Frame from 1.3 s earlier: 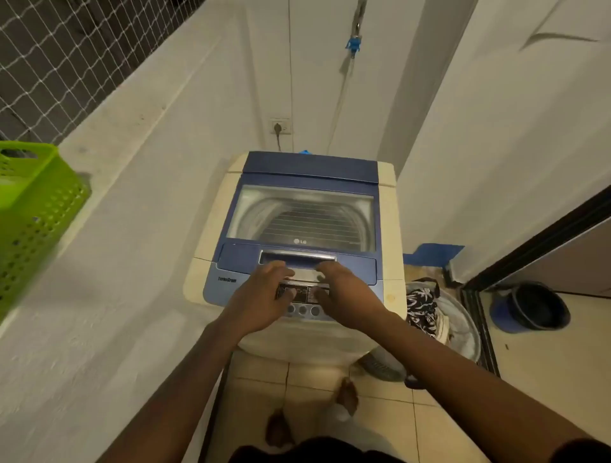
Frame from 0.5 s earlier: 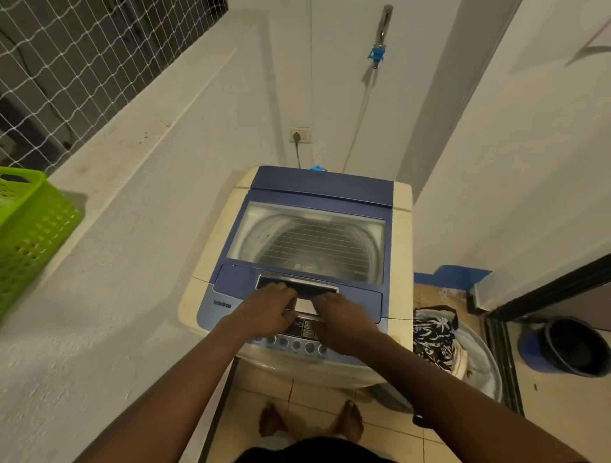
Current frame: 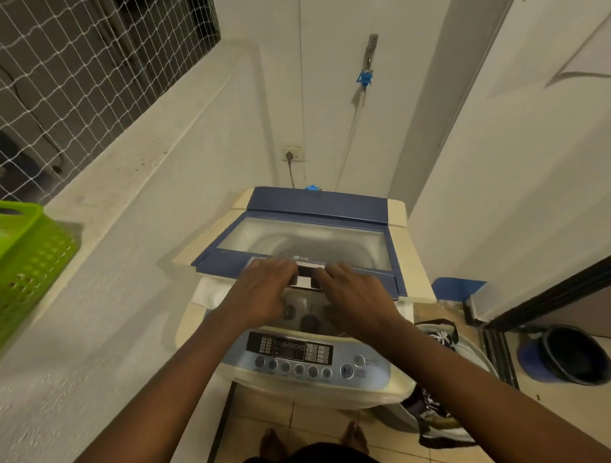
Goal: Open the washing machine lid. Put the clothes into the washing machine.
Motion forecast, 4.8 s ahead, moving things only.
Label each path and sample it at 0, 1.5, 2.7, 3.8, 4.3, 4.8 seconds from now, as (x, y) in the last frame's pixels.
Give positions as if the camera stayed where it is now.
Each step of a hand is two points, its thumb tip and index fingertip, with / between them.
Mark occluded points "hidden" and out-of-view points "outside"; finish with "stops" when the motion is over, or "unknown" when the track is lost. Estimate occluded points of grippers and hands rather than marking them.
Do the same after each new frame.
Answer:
washing machine lid: (305, 242) (322, 166) (334, 178) stops
black and white leaf-print garment: (439, 340) (439, 340) (439, 340) (439, 340) (439, 340) (436, 365)
left hand: (294, 300)/(293, 285) (313, 137)/(311, 93) (413, 306)/(418, 287) (482, 380)/(475, 356) (464, 391)/(450, 344) (428, 373)/(424, 351)
right hand: (319, 307)/(316, 281) (342, 134)/(340, 106) (456, 334)/(455, 311) (526, 400)/(518, 365) (498, 389)/(490, 370) (465, 394)/(464, 368)

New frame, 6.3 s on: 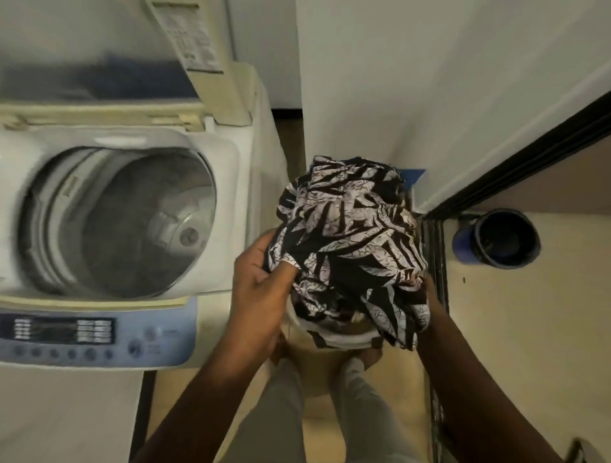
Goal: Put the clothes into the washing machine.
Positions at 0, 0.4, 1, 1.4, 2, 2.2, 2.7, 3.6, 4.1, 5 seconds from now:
black and white leaf-print garment: hidden (220, 210) (149, 204) (184, 234) (184, 234) (184, 234) (184, 234) (184, 234) (184, 234) hidden
blue plaid shirt bundled with black cloth: (323, 288) (323, 288) (323, 288) (323, 288) (323, 288) (323, 288) (315, 281) (324, 280) (339, 252) outside

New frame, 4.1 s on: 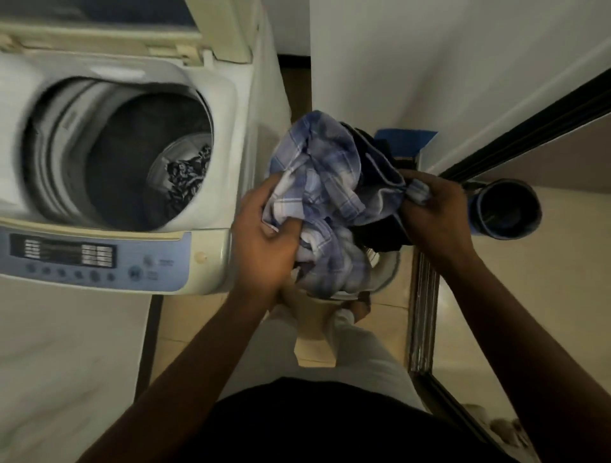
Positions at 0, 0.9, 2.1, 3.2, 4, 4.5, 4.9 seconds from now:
blue plaid shirt bundled with black cloth: (329, 200) (41, 77) (163, 170) (173, 177) stops
cream and orange sheet: (346, 260) (346, 260) (346, 260) (346, 260) (345, 247) (339, 250) (339, 242)
left hand: (294, 201)/(281, 173) outside (19, 171)/outside (337, 243)/(330, 214) (345, 269)/(321, 245) (342, 262)/(327, 255) (335, 252)/(328, 248)
right hand: (396, 195)/(387, 179) outside (53, 128)/(53, 103) (370, 235)/(370, 215) (357, 263)/(340, 224) (341, 250)/(345, 248) (345, 248)/(345, 239)

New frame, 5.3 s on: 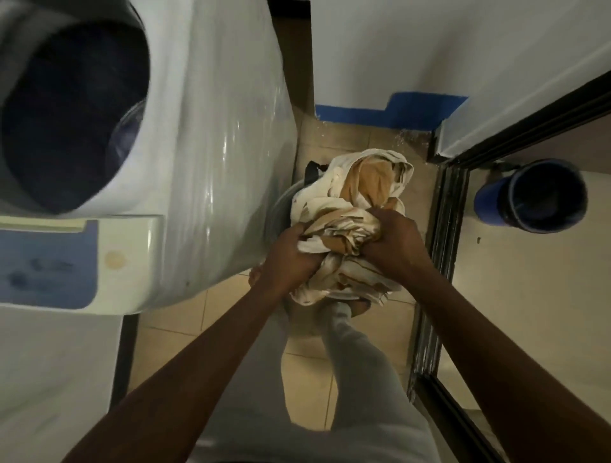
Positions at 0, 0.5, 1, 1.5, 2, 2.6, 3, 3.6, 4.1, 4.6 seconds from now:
cream and orange sheet: (348, 224) (356, 197) hidden hidden outside (126, 137) (126, 131) (54, 89) (36, 102) (110, 135)
left hand: (330, 241)/(319, 225) (292, 261)/(283, 202) unknown
right hand: (358, 245)/(357, 223) (357, 261)/(365, 205) unknown

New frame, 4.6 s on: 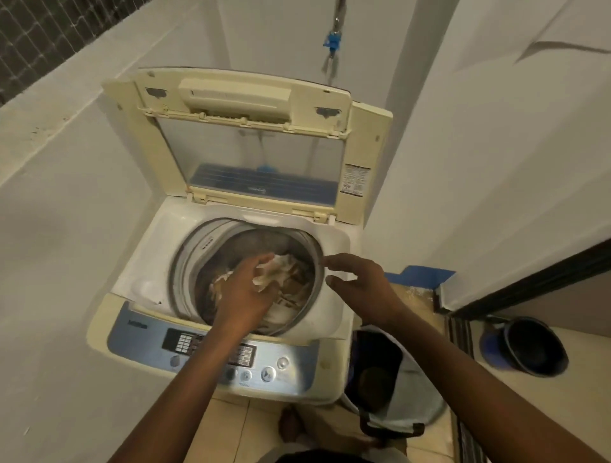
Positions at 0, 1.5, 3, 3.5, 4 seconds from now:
bunch of blue, black and olive clothes: (372, 374) (374, 358) (393, 350) (447, 343) (453, 319)
left hand: (279, 281)/(275, 254) (371, 370)/(352, 355) (373, 359)/(367, 341) (412, 346)/(406, 318) (394, 303)/(391, 270)
right hand: (330, 276)/(321, 263) (388, 379)/(390, 357) (411, 380)/(409, 372) (470, 368)/(472, 357) (498, 316)/(509, 308)

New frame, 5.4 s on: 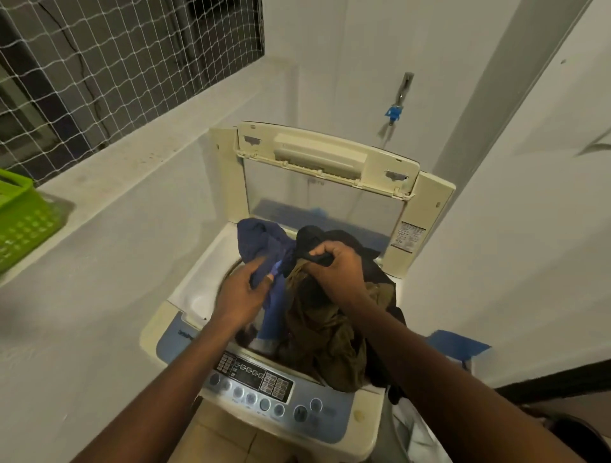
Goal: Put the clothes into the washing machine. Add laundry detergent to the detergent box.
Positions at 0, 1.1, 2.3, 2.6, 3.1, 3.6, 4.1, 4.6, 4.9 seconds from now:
bunch of blue, black and olive clothes: (310, 291) (318, 308) (315, 302) (302, 314) (283, 308) stops
left hand: (270, 276)/(270, 259) (357, 337)/(351, 299) (292, 305)/(277, 275) (287, 314)/(274, 277) (273, 272)/(275, 265) (292, 256)/(296, 256) (297, 247)/(301, 255) (295, 254)/(298, 262) (294, 259)/(298, 266)
right hand: (306, 264)/(311, 257) (390, 331)/(383, 322) (343, 270)/(346, 249) (322, 304)/(324, 274) (318, 274)/(316, 272) (314, 264)/(311, 263) (317, 255)/(310, 260) (314, 261)/(308, 267) (312, 266)/(307, 269)

